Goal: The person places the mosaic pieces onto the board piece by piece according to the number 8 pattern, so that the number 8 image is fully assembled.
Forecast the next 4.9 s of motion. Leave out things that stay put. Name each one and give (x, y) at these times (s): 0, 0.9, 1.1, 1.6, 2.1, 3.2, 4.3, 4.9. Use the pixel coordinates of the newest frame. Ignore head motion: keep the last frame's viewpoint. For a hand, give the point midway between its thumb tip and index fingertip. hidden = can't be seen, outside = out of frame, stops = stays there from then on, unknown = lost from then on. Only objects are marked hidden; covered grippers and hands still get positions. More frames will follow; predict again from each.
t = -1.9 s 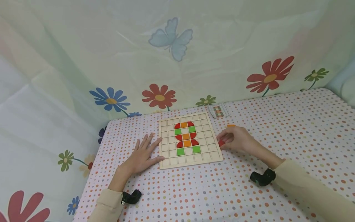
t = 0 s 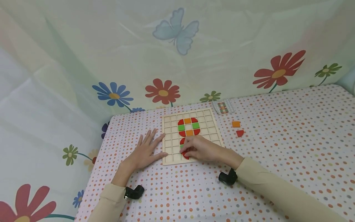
orange square mosaic piece: (236, 124) (236, 124) (236, 124) (235, 124) (237, 124) (192, 154) stops
right hand: (190, 156) (195, 156) (207, 148) (239, 125) (241, 125) (198, 154) (208, 152) (244, 132)

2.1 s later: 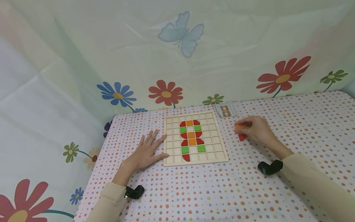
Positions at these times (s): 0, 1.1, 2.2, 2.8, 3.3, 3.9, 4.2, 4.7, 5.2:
orange square mosaic piece: (239, 128) (193, 156) stops
red quarter-circle mosaic piece: (242, 137) (242, 137) (242, 137) (242, 137) (244, 136) (213, 147) (202, 155) stops
right hand: (244, 128) (199, 156) (209, 155) (246, 136) (249, 139) (219, 147) (209, 154) stops

